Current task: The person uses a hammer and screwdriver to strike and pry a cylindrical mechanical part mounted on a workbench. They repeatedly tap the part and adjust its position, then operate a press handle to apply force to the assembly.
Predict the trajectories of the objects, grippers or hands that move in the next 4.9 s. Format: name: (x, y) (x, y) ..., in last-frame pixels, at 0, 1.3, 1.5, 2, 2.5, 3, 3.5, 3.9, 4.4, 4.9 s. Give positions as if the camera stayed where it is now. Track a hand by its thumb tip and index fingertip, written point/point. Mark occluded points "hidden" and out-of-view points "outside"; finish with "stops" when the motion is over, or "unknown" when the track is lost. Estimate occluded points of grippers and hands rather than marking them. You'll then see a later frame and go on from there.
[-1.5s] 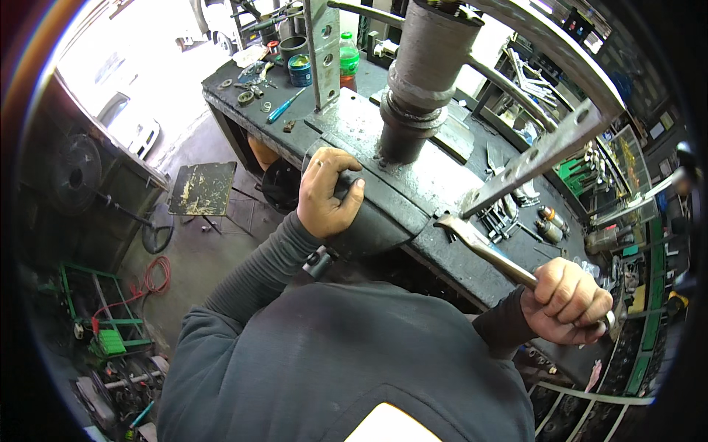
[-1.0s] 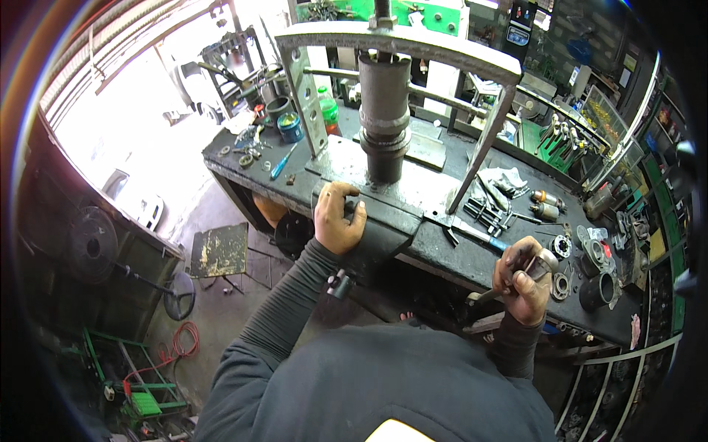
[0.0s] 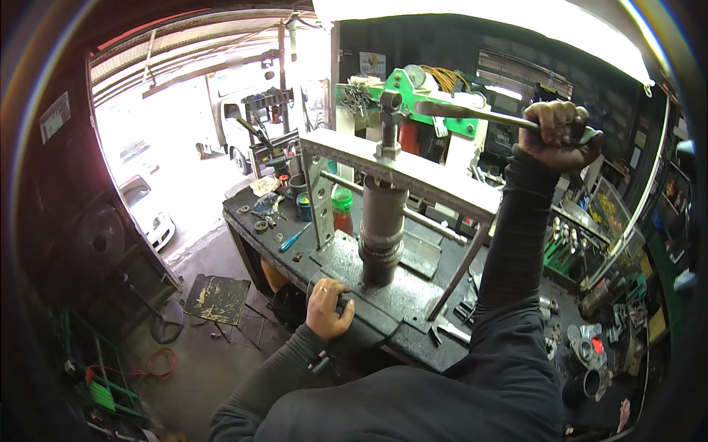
long steel wrench: (507, 119) (446, 135) (465, 132) (509, 141) (498, 154) (481, 151) (437, 142) (464, 142) (454, 126) (422, 124)
threaded press screw with eye: (389, 122) (417, 126) (421, 120) (447, 125) (434, 127) (418, 121) (388, 121) (387, 124) (412, 128) (411, 123)
left hand: (348, 303)/(345, 291) (362, 311)/(359, 299) (356, 314)/(353, 303) (366, 322)/(367, 311) (373, 329)/(377, 313) (368, 327)/(372, 313) (361, 323)/(361, 314) (357, 321)/(356, 314) (371, 329)/(373, 319) (379, 333)/(381, 309)
right hand: (607, 136)/(580, 137) (504, 221)/(492, 203) (557, 215)/(562, 172) (616, 211)/(588, 205) (598, 236)/(572, 231) (597, 251)/(551, 226) (554, 321)/(508, 276) (559, 350)/(522, 315) (495, 295)/(494, 271) (452, 299)/(438, 263)

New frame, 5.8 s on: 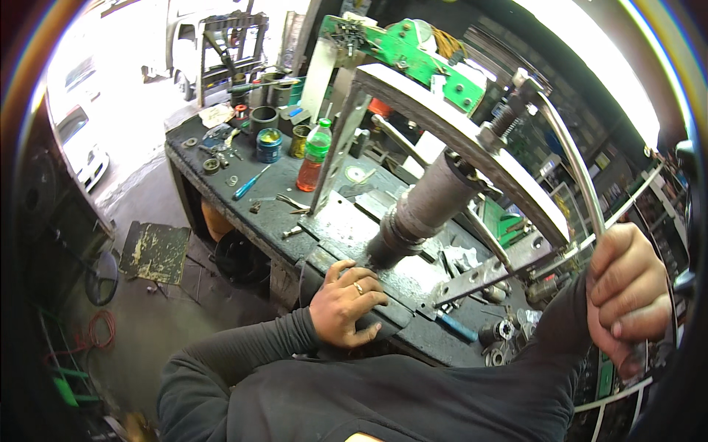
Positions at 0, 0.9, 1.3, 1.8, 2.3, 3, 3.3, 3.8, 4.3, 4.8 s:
long steel wrench: (584, 182) (591, 191) (568, 173) (589, 173) (594, 176) (585, 167) (578, 155) (566, 139) (566, 133) (558, 122)
threaded press screw with eye: (512, 109) (523, 111) (526, 123) (528, 132) (529, 136) (518, 130) (535, 134) (516, 125) (509, 118) (511, 124)
steel cylinder with crossbar: (438, 196) (444, 201) (444, 209) (444, 211) (444, 210) (433, 207) (454, 212) (436, 208) (428, 205) (425, 215)
left hand: (377, 324)/(384, 302) (347, 331)/(365, 322) (343, 333)/(359, 326) (344, 328)/(358, 319) (338, 339)/(353, 330) (342, 339)/(360, 327) (346, 337)/(364, 326) (343, 335)/(358, 325) stops
right hand: (618, 376)/(616, 329) (636, 294)/(625, 255) (568, 211)/(591, 241) (599, 222)/(618, 240) (640, 193)/(644, 211) (638, 198)/(640, 207) (629, 193)/(634, 197) (620, 178)/(622, 185) (610, 162)/(611, 165) (599, 139)/(600, 143)

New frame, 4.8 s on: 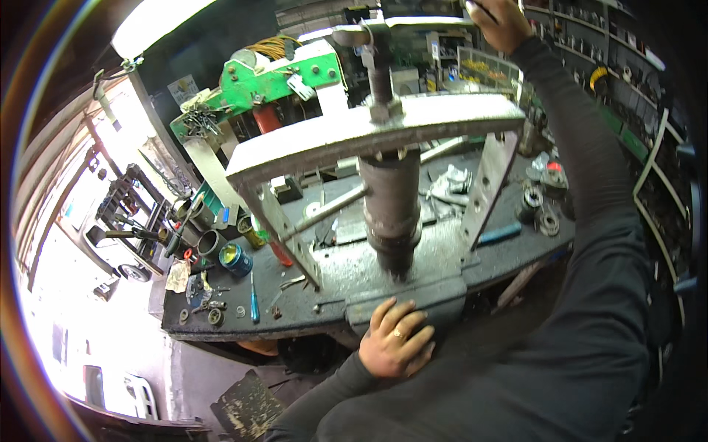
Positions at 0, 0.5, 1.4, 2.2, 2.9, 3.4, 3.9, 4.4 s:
long steel wrench: (412, 22) (388, 28) (408, 34) (383, 34) (374, 50) (403, 37) (351, 39) (309, 85)
threaded press screw with eye: (378, 64) (353, 70) (399, 78) (368, 75) (386, 71) (410, 59) (386, 68) (376, 39)
steel cylinder with crossbar: (392, 194) (373, 192) (403, 196) (388, 186) (396, 185) (410, 179) (389, 193) (396, 225)
left hand: (428, 343)/(430, 328) (424, 336)/(426, 324) (426, 345)/(427, 332) (419, 327)/(418, 316) (418, 330)/(418, 322) (418, 338)/(419, 331) (377, 335)/(371, 320) (402, 325)/(400, 315)
right hand: (456, 0)/(459, 2) (441, 10)/(445, 8) (417, 15)/(413, 14) (401, 16)/(409, 25) (374, 11)/(383, 13) (368, 15)/(356, 13) (307, 4)/(300, 24) (255, 269)/(265, 181)

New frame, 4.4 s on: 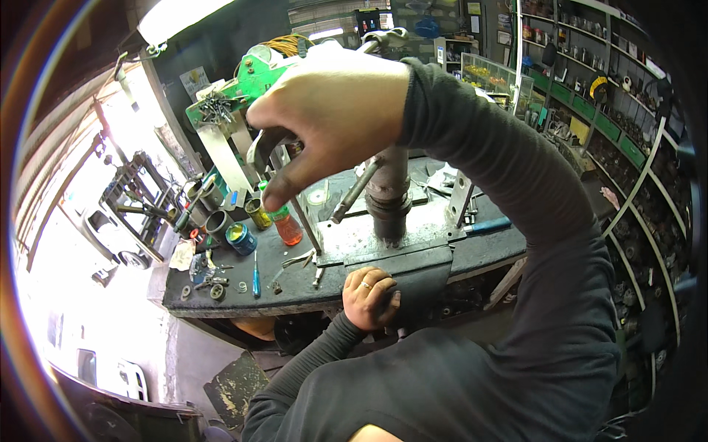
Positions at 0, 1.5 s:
long steel wrench: (332, 72) (421, 113)
steel cylinder with crossbar: (388, 173) (454, 175)
left hand: (393, 293)/(392, 281) (404, 270)/(387, 254)
right hand: (279, 200)/(292, 138) (422, 150)/(399, 130)

